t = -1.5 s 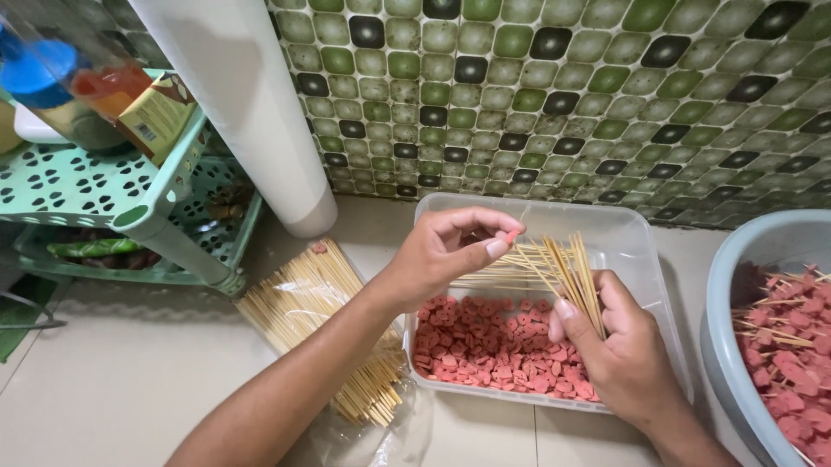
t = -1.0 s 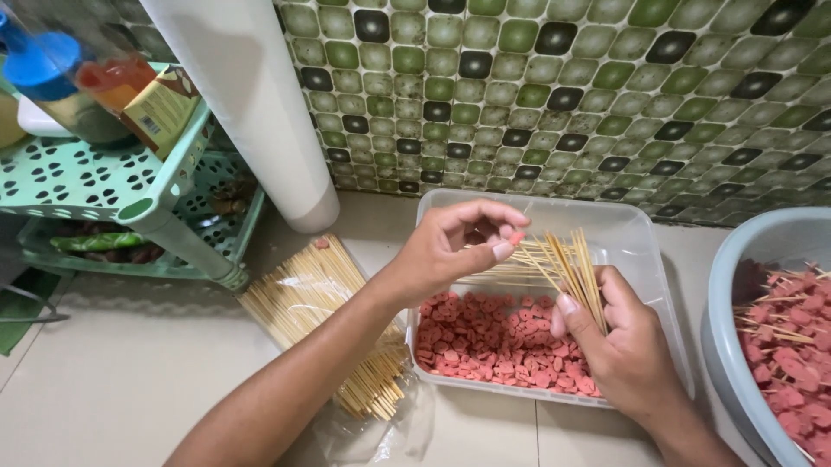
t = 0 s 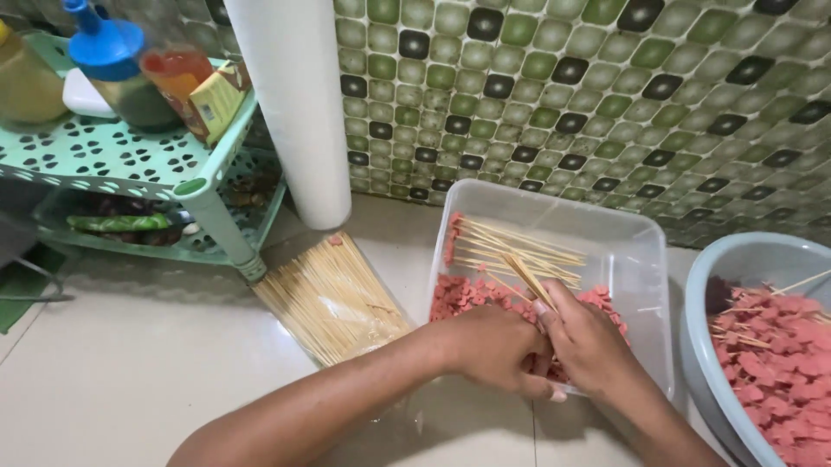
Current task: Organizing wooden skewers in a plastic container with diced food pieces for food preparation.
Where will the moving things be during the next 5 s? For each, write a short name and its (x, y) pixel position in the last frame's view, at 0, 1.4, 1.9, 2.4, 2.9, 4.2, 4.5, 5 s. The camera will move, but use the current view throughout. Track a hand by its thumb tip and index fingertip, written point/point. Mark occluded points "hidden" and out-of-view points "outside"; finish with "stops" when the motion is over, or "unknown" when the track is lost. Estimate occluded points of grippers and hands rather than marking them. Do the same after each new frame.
bundle of wooden skewers: (535, 285) (484, 239) (524, 213) (554, 282) (547, 285) (549, 285) (548, 285) (555, 280)
left hand: (550, 394)/(523, 378) (546, 394)/(513, 386) (550, 398)/(524, 386) (499, 311)/(511, 313) (485, 330)/(501, 345) (519, 360)/(518, 351) (516, 356)/(522, 355) (512, 351)/(523, 360)
right hand: (544, 312)/(536, 296) (500, 258)/(491, 245) (540, 242)/(525, 224) (559, 304)/(542, 308) (561, 313)/(548, 296) (563, 316)/(547, 292) (562, 316)/(544, 294) (562, 306)/(546, 290)

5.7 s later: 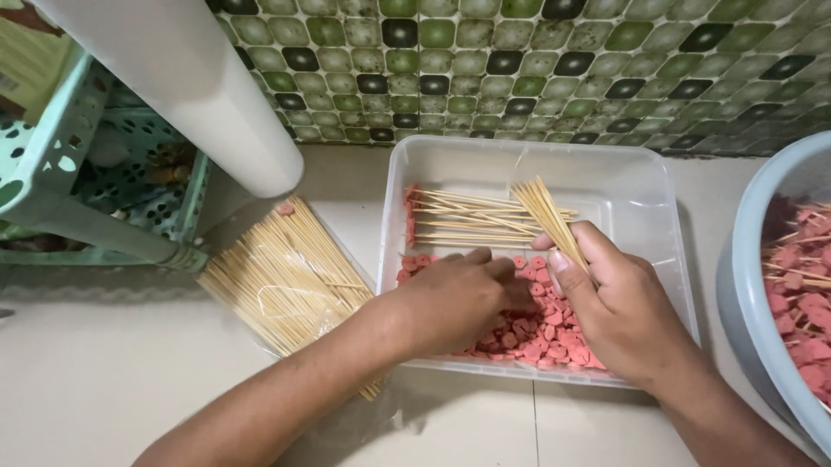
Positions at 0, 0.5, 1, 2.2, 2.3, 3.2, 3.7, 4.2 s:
bundle of wooden skewers: (557, 230) (556, 232) (579, 228) (576, 228) (573, 227) (573, 231) (573, 229) (530, 219)
pink sausage slice: hidden hidden (523, 205) (503, 182) (503, 180) (509, 196) (505, 198) (466, 219)
left hand: (487, 310)/(529, 305) (499, 316)/(513, 312) (515, 219)/(519, 209) (501, 198)/(496, 183) (498, 196)/(494, 178) (506, 208)/(517, 185) (456, 168)/(480, 156) (549, 406)/(521, 369)
right hand: (559, 261)/(535, 245) (560, 260)/(535, 246) (573, 258)/(562, 238) (565, 261)/(559, 240) (563, 261)/(559, 241) (563, 259)/(557, 240) (562, 258)/(558, 242) (533, 251)/(529, 240)

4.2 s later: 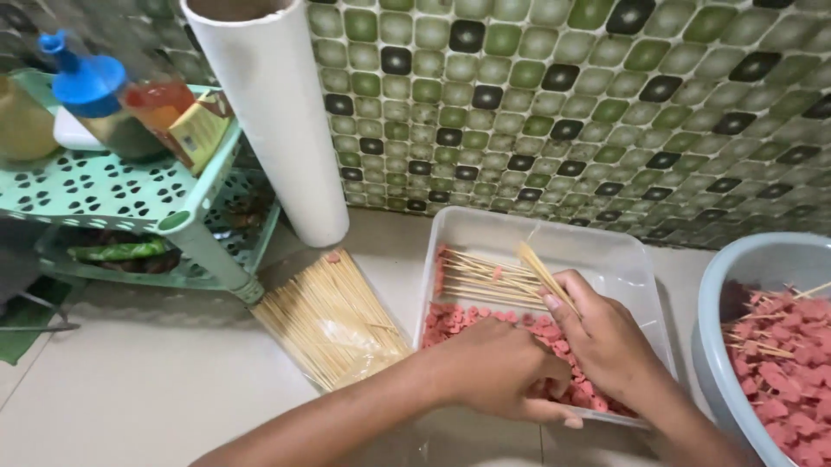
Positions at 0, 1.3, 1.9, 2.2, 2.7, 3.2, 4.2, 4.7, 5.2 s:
bundle of wooden skewers: (548, 278) (471, 248) (469, 247) (470, 238) (471, 259) (472, 254) (523, 232) (555, 304) (544, 313)
left hand: (569, 423)/(542, 398) (551, 411)/(529, 394) (551, 413)/(529, 395) (551, 411)/(526, 393) (551, 411)/(522, 396) (552, 411)/(524, 396) (556, 369)/(540, 372) (495, 333)/(504, 334) (497, 345)/(506, 348)
right hand: (551, 303)/(546, 295) (487, 264)/(493, 268) (487, 264)/(492, 261) (491, 261)/(494, 256) (486, 284)/(489, 282) (484, 278)/(488, 275) (535, 260)/(515, 246) (570, 332)/(549, 308) (578, 353)/(556, 323)

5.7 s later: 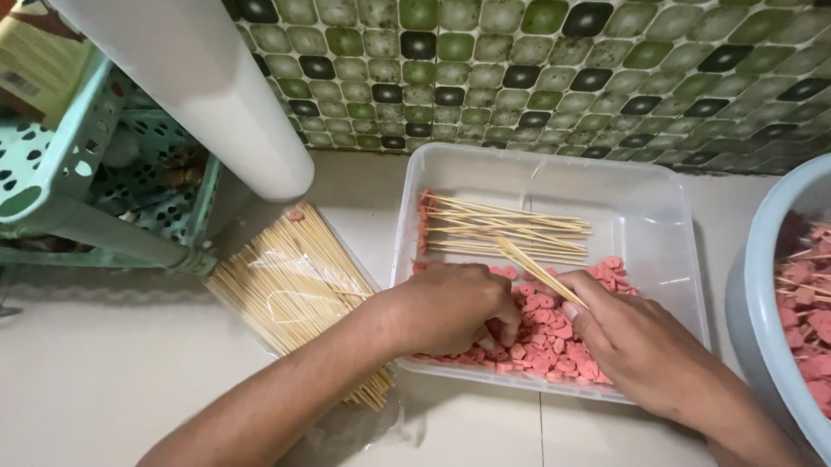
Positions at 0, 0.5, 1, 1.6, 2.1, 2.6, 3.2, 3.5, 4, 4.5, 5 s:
bundle of wooden skewers: (544, 275) (549, 262) (627, 251) (621, 261) stops
pink sausage slice: hidden hidden (546, 254) (523, 210) (524, 212) (528, 212) (526, 207) (528, 212) (536, 214) hidden hidden
left hand: (469, 327)/(497, 347) (476, 343)/(493, 353) (544, 268)/(567, 233) (522, 232)/(534, 194) (523, 229)/(534, 197) (527, 233)/(539, 198) (526, 226)/(541, 197) (529, 228)/(541, 200) (534, 238)/(560, 187) (534, 238)/(563, 196) (535, 227)/(558, 201)
right hand: (580, 315)/(554, 284) (578, 306)/(557, 281) (610, 285)/(593, 257) (601, 297)/(594, 281) (599, 300)/(596, 284) (598, 301)/(598, 286) (601, 302)/(599, 285) stops

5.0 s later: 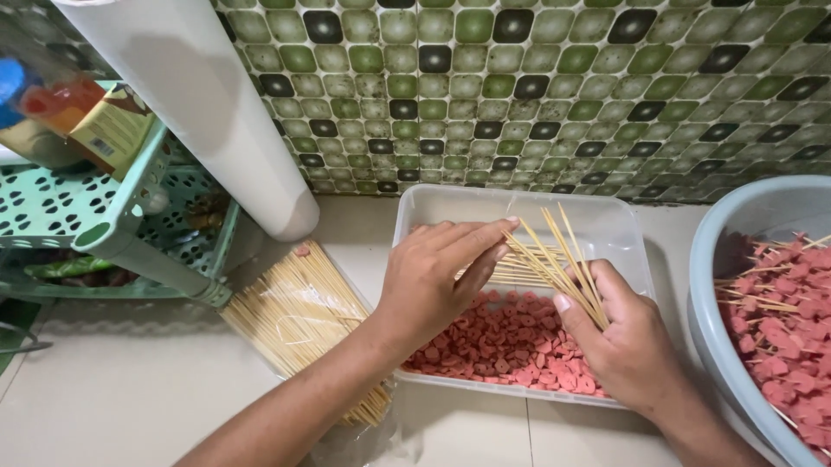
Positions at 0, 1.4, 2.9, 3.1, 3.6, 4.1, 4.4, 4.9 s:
bundle of wooden skewers: (575, 275) (574, 264) (449, 229) (450, 223) (461, 205) (513, 260) (520, 273) (510, 280)
left hand: (499, 247)/(513, 224) (535, 324)/(493, 340) (528, 374)/(506, 363) (528, 374)/(508, 363) (532, 373)/(510, 366) (480, 312)/(491, 309) (467, 341)/(479, 338) (442, 302)/(466, 307)
right hand: (563, 306)/(565, 296) (564, 295)/(563, 281) (466, 246)/(472, 246) (468, 239)/(472, 237) (478, 226)/(480, 226) (531, 283)/(524, 291) (540, 296)/(532, 291) (542, 309)/(529, 295)

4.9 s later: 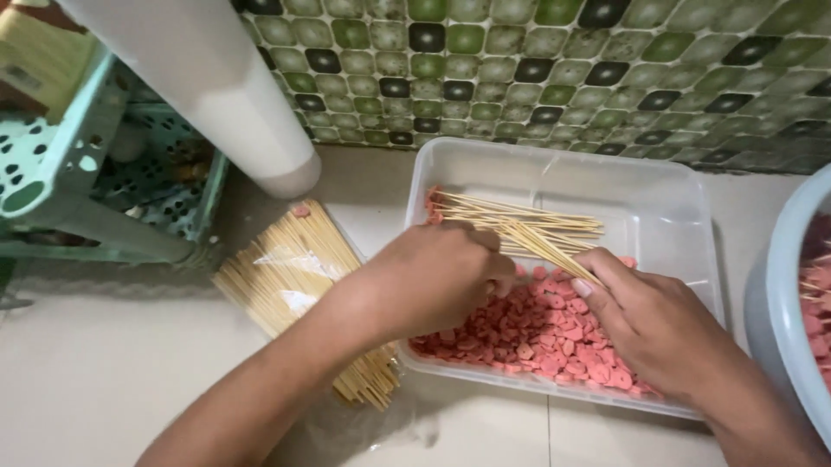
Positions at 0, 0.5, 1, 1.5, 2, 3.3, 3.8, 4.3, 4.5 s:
bundle of wooden skewers: (553, 254) (567, 248) (567, 247) (594, 232) (633, 245) (605, 235) stops
pink sausage slice: hidden hidden hidden (520, 312) (521, 190) (520, 197) (512, 196) (523, 198) (522, 202)
left hand: (475, 280)/(503, 287) (436, 306)/(436, 314) (445, 309)/(433, 315) (501, 319)/(514, 319) (517, 204)/(535, 175) (512, 200)/(529, 185) (517, 206)/(525, 188) (515, 202)/(531, 187) (516, 206)/(528, 195)
right hand: (591, 291)/(574, 273) (591, 285)/(577, 267) (588, 282)/(571, 268) (599, 275)/(583, 255) (614, 283)/(611, 263) (610, 272)/(597, 257) stops

